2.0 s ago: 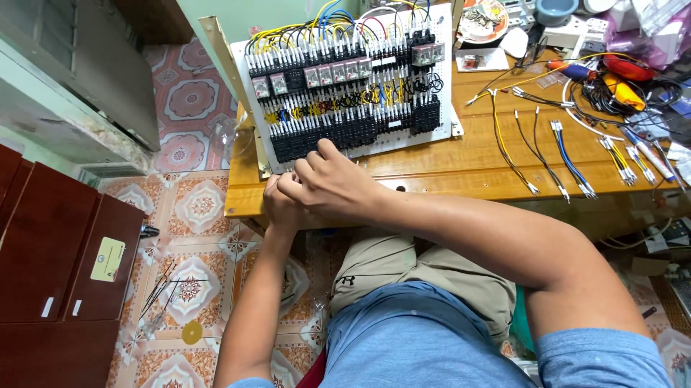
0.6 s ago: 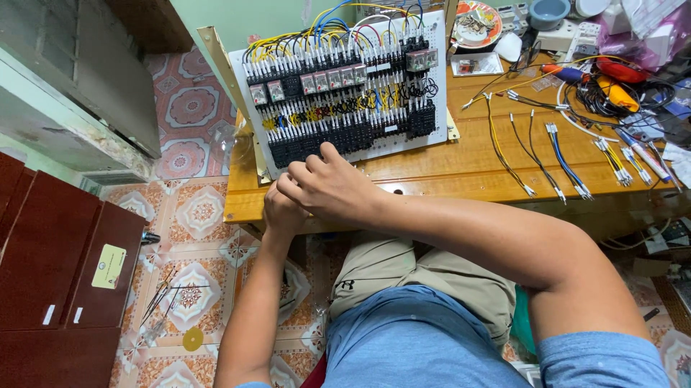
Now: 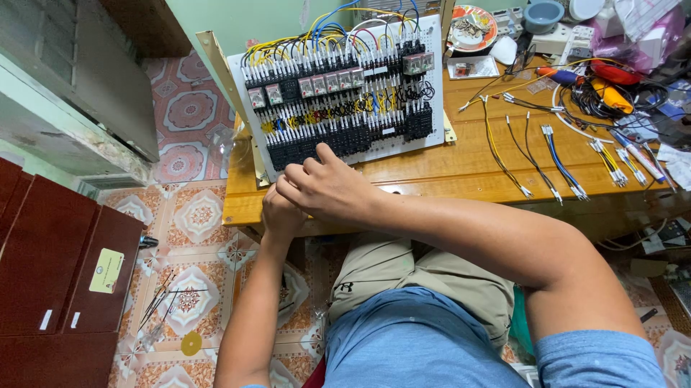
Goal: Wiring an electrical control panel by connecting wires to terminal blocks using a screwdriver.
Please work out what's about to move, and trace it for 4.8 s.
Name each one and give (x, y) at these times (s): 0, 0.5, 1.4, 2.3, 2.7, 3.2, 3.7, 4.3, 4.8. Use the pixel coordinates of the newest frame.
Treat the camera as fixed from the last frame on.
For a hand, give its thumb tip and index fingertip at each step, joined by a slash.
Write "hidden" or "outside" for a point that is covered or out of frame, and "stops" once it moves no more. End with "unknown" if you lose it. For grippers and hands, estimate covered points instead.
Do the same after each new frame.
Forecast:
orange and blue screwdriver: hidden hidden hidden (465, 219) (466, 210) (476, 211) (496, 209) (510, 206) (504, 201)
short black wire with white ferrules: hidden hidden hidden (383, 192) (439, 195) (441, 207) (453, 209) (454, 207) (448, 201)
left hand: (309, 189)/(302, 190) (307, 189)/(301, 190) (303, 188)/(299, 195) (373, 194)/(373, 195) (415, 201)/(415, 201) (415, 213)/(417, 211) (437, 235)/(440, 232) (426, 224)/(431, 219) (421, 218)/(425, 213)
right hand: (291, 191)/(290, 180) (298, 195)/(292, 183) (296, 197)/(296, 188) (459, 183)/(448, 196) (442, 206)/(439, 189) (452, 203)/(450, 197) (467, 195)/(472, 194) (481, 194)/(479, 189) (476, 187)/(478, 183)

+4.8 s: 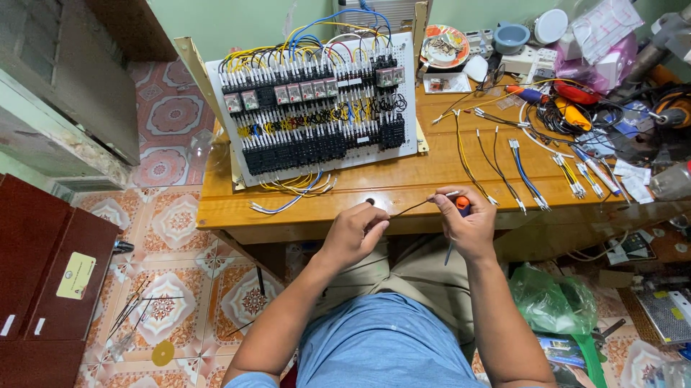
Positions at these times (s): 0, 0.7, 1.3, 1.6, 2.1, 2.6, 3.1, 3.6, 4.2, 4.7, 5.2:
orange and blue screwdriver: (462, 209) (453, 207) (461, 212) (463, 214) (464, 219) (453, 221) (448, 221) (461, 230) (520, 247) (586, 212) (579, 214)
short black wire with white ferrules: (410, 208) (407, 205) (410, 217) (411, 223) (412, 228) (407, 231) (409, 234) (417, 237) (468, 228) (551, 175) (535, 172)
left hand: (385, 224)/(389, 219) (389, 221)/(386, 222) (390, 230)/(387, 231) (390, 236)/(387, 237) (393, 237)/(386, 245) (397, 240)/(392, 248) (401, 239)/(399, 244) (402, 244)/(399, 244) (382, 212)/(378, 192) (359, 198)/(357, 196) (363, 197)/(360, 195)
right hand: (437, 195)/(438, 191) (425, 193)/(427, 189) (426, 206)/(431, 203) (431, 212)/(436, 207) (430, 221)/(434, 214) (421, 225)/(424, 216) (420, 226)/(420, 219) (436, 229)/(432, 226) (493, 243)/(492, 245) (563, 203)/(568, 202) (557, 206)/(560, 205)

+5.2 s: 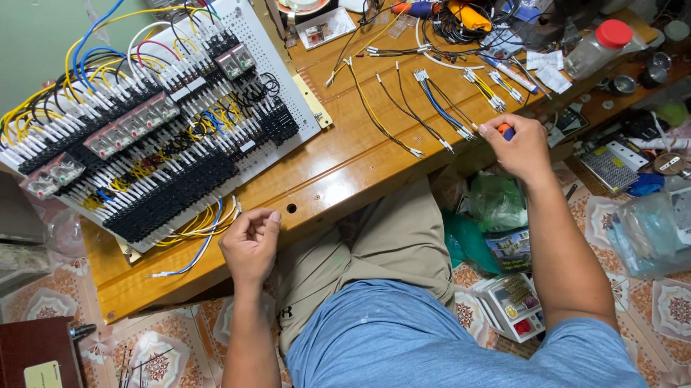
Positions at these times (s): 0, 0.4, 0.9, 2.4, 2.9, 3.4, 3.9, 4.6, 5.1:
orange and blue screwdriver: (505, 131) (501, 135) (492, 116) (460, 96) (467, 93) (443, 124) (308, 218) (215, 233) (201, 241)
left hand: (276, 214)/(273, 212) (276, 213)/(274, 213) (277, 214)/(274, 213) (278, 214)/(276, 214) (277, 215)/(275, 215) (262, 236)/(258, 236) (99, 280)/(100, 275) (186, 243)/(187, 239) (176, 244)/(178, 242)
right hand: (482, 131)/(485, 129) (479, 133)/(481, 132) (472, 119)/(472, 109) (443, 113)/(448, 106) (440, 106)/(455, 107) (433, 137)/(418, 110) (317, 230)/(309, 213) (224, 239)/(222, 240) (210, 249)/(208, 248)

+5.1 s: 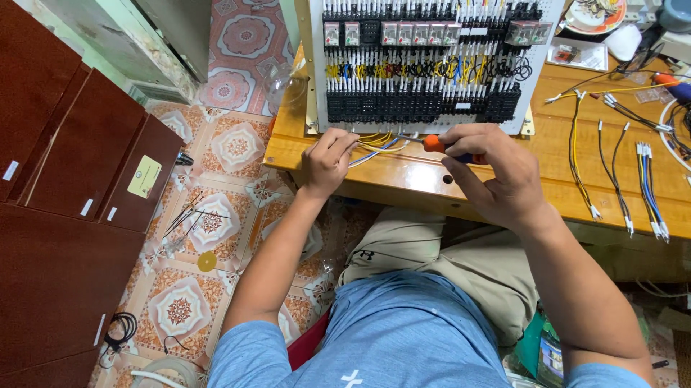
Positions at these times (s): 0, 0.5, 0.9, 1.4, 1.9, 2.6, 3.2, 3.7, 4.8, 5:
orange and blue screwdriver: (445, 145) (373, 131) hidden hidden hidden hidden hidden hidden hidden hidden
left hand: (357, 140)/(359, 140) (361, 145)/(363, 148) (361, 141)/(362, 146) (356, 142)/(348, 153) (357, 138)/(350, 149) (356, 138)/(349, 146) (358, 139)/(353, 145) stops
right hand: (444, 156)/(448, 154) (377, 147)/(377, 147) (366, 149)/(362, 148) (330, 160)/(324, 153) (335, 165)/(326, 155) (329, 160)/(327, 154) (345, 151)/(338, 140) (349, 158)/(344, 143) (343, 154)/(337, 143) (345, 151)/(336, 137)

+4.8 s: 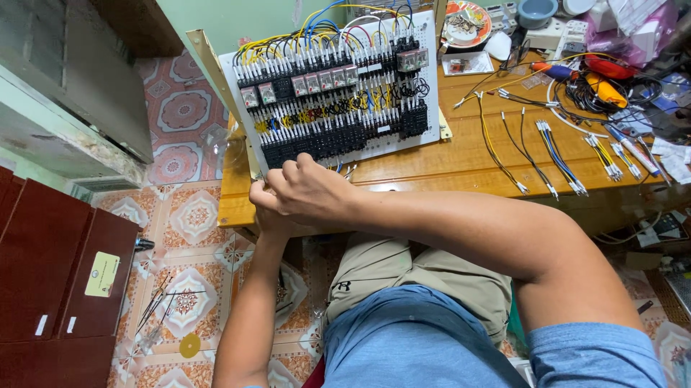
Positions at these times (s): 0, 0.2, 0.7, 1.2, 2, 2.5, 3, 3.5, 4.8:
orange and blue screwdriver: hidden hidden (322, 188) (448, 203) (482, 192) (491, 188) (486, 208) (472, 206) hidden
short black wire with white ferrules: hidden hidden hidden (414, 187) (446, 196) (450, 192) (442, 217) (430, 211) (435, 209)
left hand: (299, 181)/(298, 184) (300, 181)/(299, 184) (303, 185)/(301, 187) (394, 193)/(394, 193) (437, 220)/(435, 215) (437, 220)/(436, 213) (438, 223)/(437, 226) (431, 223)/(429, 228) (412, 212)/(410, 212)
right hand: (284, 199)/(276, 191) (287, 196)/(275, 186) (308, 202)/(313, 188) (433, 178)/(421, 167) (455, 176)/(455, 174) (463, 166)/(465, 163) (450, 200)/(449, 199) (441, 197)/(440, 194) (461, 209)/(460, 206)

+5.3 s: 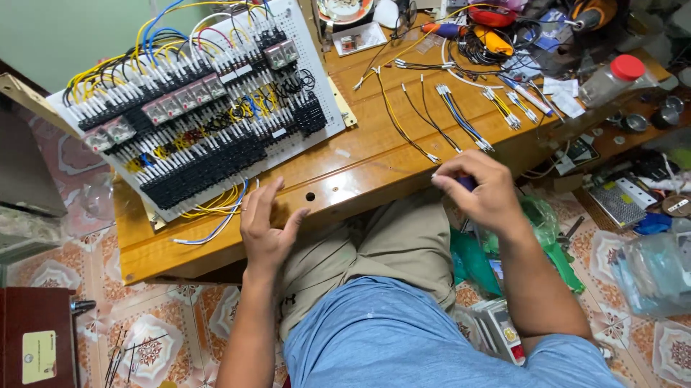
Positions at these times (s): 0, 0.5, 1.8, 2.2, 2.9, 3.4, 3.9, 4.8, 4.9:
orange and blue screwdriver: (466, 183) (532, 132) (518, 144) (521, 138) (397, 202) (203, 216) (170, 217) hidden hidden
short black wire with white ferrules: (410, 170) (487, 102) (471, 115) hidden hidden hidden hidden hidden hidden
left hand: (307, 210)/(280, 179) (308, 204)/(291, 188) (308, 202)/(299, 196) (304, 207)/(296, 201) (207, 218)/(204, 202) (204, 213)/(207, 213) (201, 214)/(206, 218) (191, 210)/(198, 213) (192, 208)/(199, 211)
right hand: (435, 179)/(435, 174) (504, 121)/(512, 122) (496, 134)/(495, 133) (506, 130)/(497, 128) (392, 180)/(377, 180) (217, 223)/(207, 225) (185, 224)/(179, 227) (162, 266)/(134, 267) (161, 265)/(136, 268)

